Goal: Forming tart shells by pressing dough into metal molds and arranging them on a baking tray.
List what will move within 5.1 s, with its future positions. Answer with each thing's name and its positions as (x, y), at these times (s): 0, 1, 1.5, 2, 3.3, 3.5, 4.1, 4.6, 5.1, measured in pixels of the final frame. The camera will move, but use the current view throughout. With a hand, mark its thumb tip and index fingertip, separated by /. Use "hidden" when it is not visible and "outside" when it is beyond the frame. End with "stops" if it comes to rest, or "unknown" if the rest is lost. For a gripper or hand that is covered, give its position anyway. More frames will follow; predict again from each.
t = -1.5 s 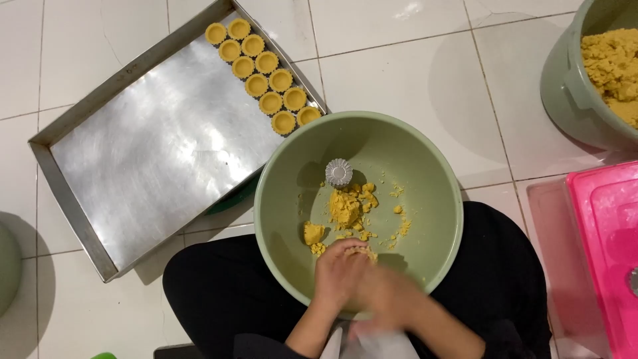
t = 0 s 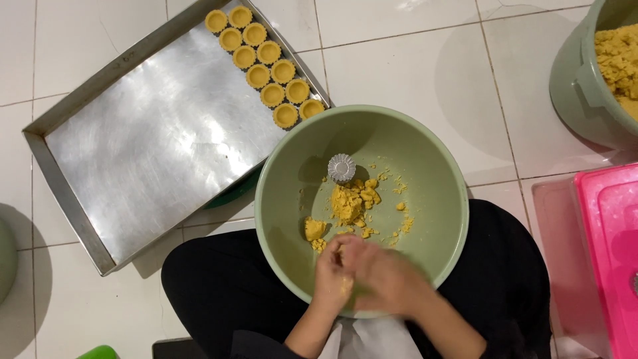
fluted metal tart mold lined with dough: (348, 249) (349, 254) (347, 252) (343, 249) (356, 250) (360, 254) (360, 256) stops
left hand: (350, 269)/(359, 243) (356, 250)/(350, 239) (352, 249)/(347, 236) (346, 246)/(342, 232) (360, 257)/(347, 237) (357, 257)/(358, 236) (352, 266)/(363, 232) (356, 267)/(352, 229) (351, 268)/(358, 231)
right hand: (351, 302)/(352, 261) (362, 279)/(371, 222) (362, 279)/(370, 226) (356, 293)/(365, 235) (363, 257)/(367, 221) (364, 250)/(361, 237) (359, 256)/(360, 243) stops

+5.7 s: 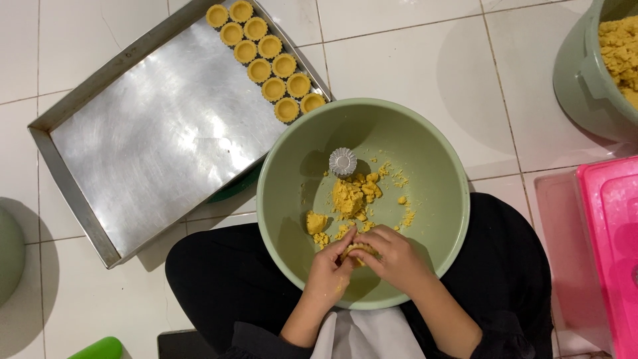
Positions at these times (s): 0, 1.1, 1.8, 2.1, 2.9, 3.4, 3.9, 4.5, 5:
fluted metal tart mold lined with dough: (360, 255) hidden (357, 266) (372, 269) (358, 265) (350, 262) (353, 268) (353, 265) (348, 260)
left hand: (352, 261)/(355, 230) (370, 271)/(387, 240) (354, 251)/(367, 217) (345, 247)/(378, 227) (336, 243)/(358, 227) (318, 238)/(354, 242) (324, 235)/(356, 246) (322, 235)/(349, 238) (309, 236)/(357, 242)
right hand: (356, 252)/(360, 239) (337, 334)/(321, 269) (373, 272)/(343, 211) (366, 299)/(368, 215) (388, 250)/(348, 233) (354, 259)/(351, 242) (349, 260)/(352, 253) (352, 256)/(346, 245) (350, 254)/(386, 214)

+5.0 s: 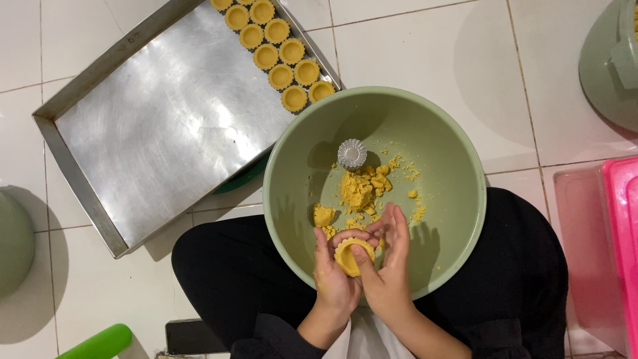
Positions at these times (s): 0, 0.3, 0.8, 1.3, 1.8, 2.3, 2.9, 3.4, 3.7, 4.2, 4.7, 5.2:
fluted metal tart mold lined with dough: (354, 256) (352, 258) (359, 262) (353, 256) (365, 257) (374, 261) (378, 267) (375, 268) (367, 265) (365, 265) (365, 266) (360, 259)
left hand: (313, 231)/(364, 238) (308, 230)/(363, 244) (319, 230)/(359, 243) (314, 229)/(356, 236) (352, 236)/(373, 216) (342, 236)/(377, 212) (351, 242)/(372, 244) (340, 240)/(384, 227) (333, 236)/(378, 231) (324, 232)/(368, 244) (323, 230)/(369, 247) (315, 229)/(370, 243)
right hand: (356, 250)/(395, 209) (341, 265)/(368, 207) (354, 257)/(352, 247) (361, 262)/(355, 231) (344, 274)/(343, 221) (382, 302)/(382, 213) (362, 302)/(367, 213) (370, 250)/(359, 235) (400, 288)/(353, 217) (367, 260)/(362, 247) (359, 262)/(358, 249) (354, 256)/(399, 209)

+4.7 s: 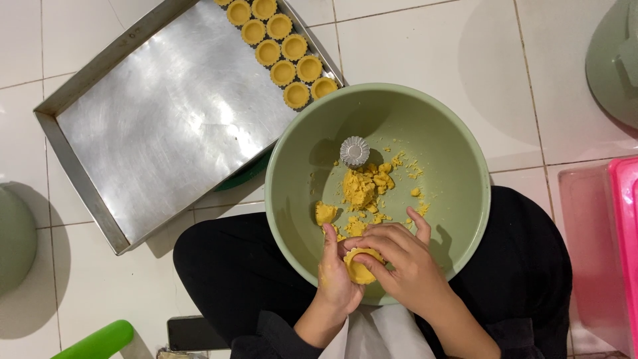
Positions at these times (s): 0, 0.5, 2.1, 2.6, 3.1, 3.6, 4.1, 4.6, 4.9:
fluted metal tart mold lined with dough: (364, 265) (359, 258) (294, 137) (276, 115) stops
small lump of yellow dough: hidden hidden (349, 223) (349, 223) (345, 236) (358, 261) (339, 229) (362, 223) (358, 230)
left hand: (322, 229)/(369, 246) (313, 227)/(369, 242) (286, 132)/(283, 121) (241, 129)/(247, 119) (303, 189)/(308, 180) (312, 190)/(316, 178) (310, 196)/(315, 192) (368, 238)/(356, 205) (356, 226)/(357, 215)
right hand: (358, 262)/(357, 248) (353, 255)/(399, 207) unknown

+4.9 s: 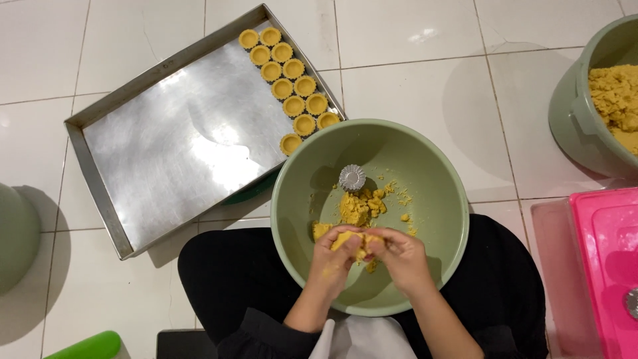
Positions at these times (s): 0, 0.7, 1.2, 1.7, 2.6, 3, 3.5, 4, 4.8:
fluted metal tart mold: (352, 177) (352, 177) (355, 178) (343, 241) (357, 251) stops
small lump of yellow dough: (356, 243) (351, 251) (362, 252) (372, 253) (357, 245) stops
left hand: (355, 240)/(356, 230) (318, 229)/(357, 226) (296, 231)/(314, 222) (341, 241)/(344, 222) (357, 253)/(352, 235) (350, 254)/(354, 236) (354, 256)/(351, 242) stops
right hand: (371, 248)/(366, 232) (348, 255)/(349, 213) (358, 174)/(373, 175) (368, 237)/(363, 222) (365, 251)/(362, 231) (359, 253)/(358, 231) (366, 253)/(364, 237) (363, 251)/(364, 237) (365, 250)/(371, 236)

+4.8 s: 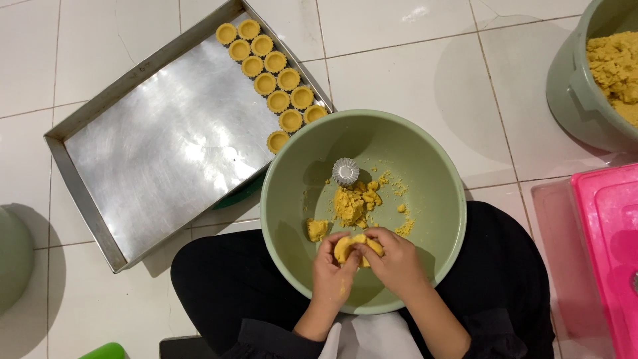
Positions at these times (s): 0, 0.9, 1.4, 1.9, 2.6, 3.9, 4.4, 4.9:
left hand: (356, 256)/(353, 240) (352, 261)/(359, 239) (356, 255)/(359, 238) (365, 257)/(366, 243) (365, 254)/(363, 241) (363, 257)/(362, 243) (358, 256)/(356, 240) (358, 256)/(358, 239)
right hand: (363, 250)/(368, 235) (362, 254)/(365, 238) (354, 301)/(357, 247) (357, 312)/(359, 253) (355, 306)/(360, 242) (347, 332)/(343, 283) (346, 325)/(345, 285) (351, 311)/(347, 258)

